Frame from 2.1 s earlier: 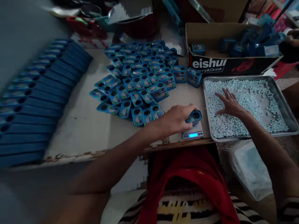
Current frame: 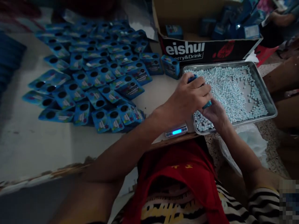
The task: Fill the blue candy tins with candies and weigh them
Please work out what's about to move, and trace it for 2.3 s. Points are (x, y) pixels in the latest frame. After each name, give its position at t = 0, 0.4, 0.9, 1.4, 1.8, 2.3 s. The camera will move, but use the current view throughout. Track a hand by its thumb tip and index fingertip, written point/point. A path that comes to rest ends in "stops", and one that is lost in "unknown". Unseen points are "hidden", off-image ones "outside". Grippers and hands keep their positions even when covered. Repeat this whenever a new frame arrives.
blue candy tin: (200, 91) (197, 93) (172, 115) stops
left hand: (201, 92)/(205, 95) (191, 94)/(196, 88) (175, 121)/(164, 110) (126, 133)/(100, 112) (129, 126)/(106, 105) (172, 123)/(162, 106)
right hand: (208, 93)/(205, 95) (207, 97)/(204, 95) (191, 100)/(192, 102) (177, 97)/(181, 100) (170, 100)/(178, 104) (168, 110)/(173, 110)

